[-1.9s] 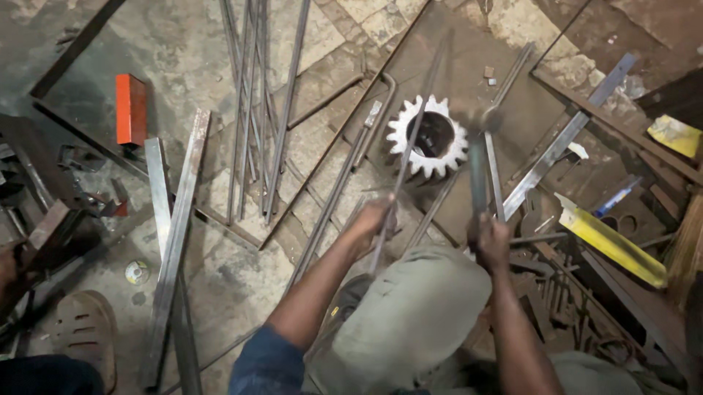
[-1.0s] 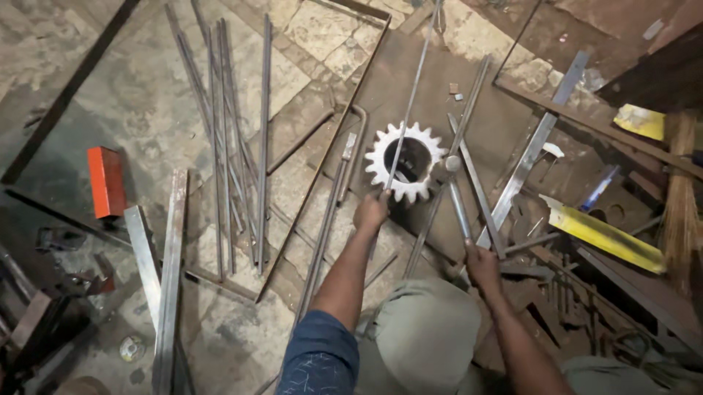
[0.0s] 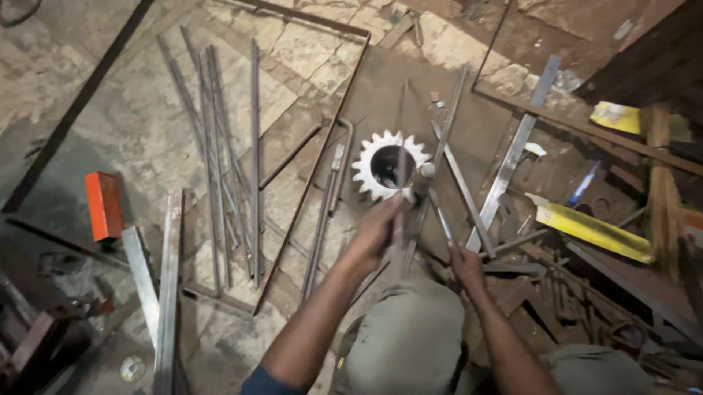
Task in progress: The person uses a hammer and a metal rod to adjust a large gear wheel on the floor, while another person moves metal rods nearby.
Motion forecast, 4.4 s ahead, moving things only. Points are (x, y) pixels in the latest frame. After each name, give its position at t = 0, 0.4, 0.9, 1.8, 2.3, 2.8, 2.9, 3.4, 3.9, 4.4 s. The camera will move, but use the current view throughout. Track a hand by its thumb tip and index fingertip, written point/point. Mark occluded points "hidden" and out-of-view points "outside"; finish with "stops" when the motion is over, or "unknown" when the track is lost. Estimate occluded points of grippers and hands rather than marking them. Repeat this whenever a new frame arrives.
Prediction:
metal-handled hammer: (439, 211) (451, 233) (442, 209) (435, 170) (442, 139) (435, 186) (436, 191) (438, 194) (440, 202) (431, 191)
thin metal rod: (401, 176) (445, 166) (389, 170) (354, 219) (350, 227) (324, 242) (326, 197) (271, 135) (450, 189) (459, 186)
left hand: (396, 198)/(408, 203) (430, 153)/(446, 158) (390, 188)/(392, 199) (314, 283)/(310, 278) (300, 315)/(297, 310) (312, 292)/(309, 286) (314, 257)/(316, 266) (329, 104)/(322, 80) (446, 216)/(448, 184) (467, 209)/(496, 220)
right hand: (449, 242)/(453, 256) (453, 246)/(455, 266) (453, 240)/(451, 263) (448, 209)/(442, 224) (452, 184)/(446, 198) (446, 215)/(464, 215) (447, 217)/(467, 219) (449, 225)/(449, 237) (447, 231)/(445, 240) (442, 234)/(447, 219)

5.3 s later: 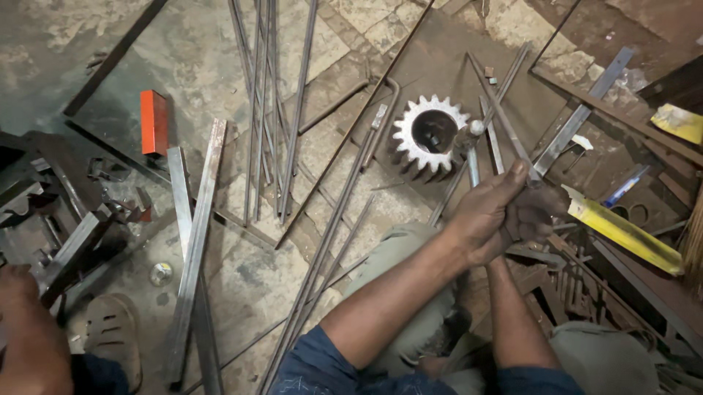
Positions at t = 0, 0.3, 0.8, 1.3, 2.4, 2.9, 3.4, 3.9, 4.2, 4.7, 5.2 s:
metal-handled hammer: (473, 167) (477, 157) (473, 173) (475, 171) (472, 186) (471, 161) (469, 164) (479, 181) (538, 149) (490, 175) (477, 179)
thin metal rod: (506, 127) (490, 135) (439, 107) (449, 108) (453, 119) (541, 75) (534, 75) (446, 107) (439, 133) (441, 154) (523, 145)
left hand: (514, 168)/(544, 193) (482, 178)/(497, 181) (368, 208)/(364, 208) (420, 158)/(409, 162) (423, 196)/(422, 206) (548, 107)/(560, 126) (536, 96)/(563, 131) (405, 189)/(407, 192) (381, 228)/(379, 242) (376, 248)/(374, 260) (517, 156)/(531, 160)
right hand: (514, 191)/(539, 195) (479, 204)/(480, 211) (475, 211)/(465, 227) (479, 197)/(469, 212) (480, 211)/(476, 224) (477, 214)/(481, 217) (474, 217)/(477, 217) (485, 209)/(472, 223) (525, 179)/(510, 187) (489, 199)/(493, 201) (473, 205)/(476, 211)

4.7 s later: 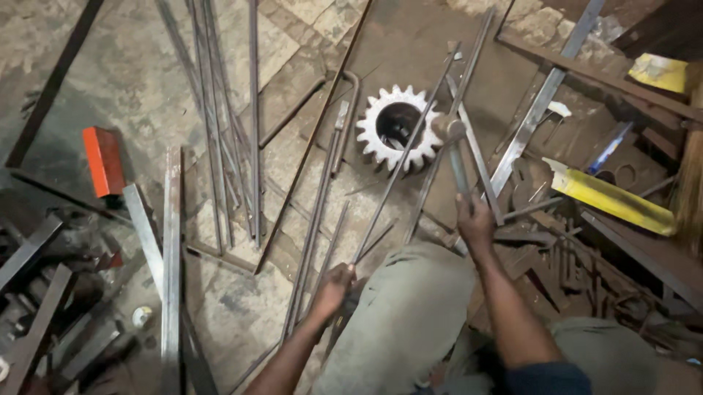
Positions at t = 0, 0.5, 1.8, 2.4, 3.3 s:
metal-handled hammer: (459, 170) (448, 174) (446, 157) (458, 150) (462, 172)
thin metal rod: (405, 156) (481, 150) (383, 196) (377, 193) (254, 125)
left hand: (351, 266)/(352, 278) (475, 164)/(492, 165) (341, 263)/(340, 262) (325, 280)/(325, 275) (263, 143)/(300, 150)
right hand: (462, 196)/(466, 196) (447, 204)/(452, 207) (461, 173)/(460, 183) (465, 179)/(464, 187) (468, 192)/(457, 212)

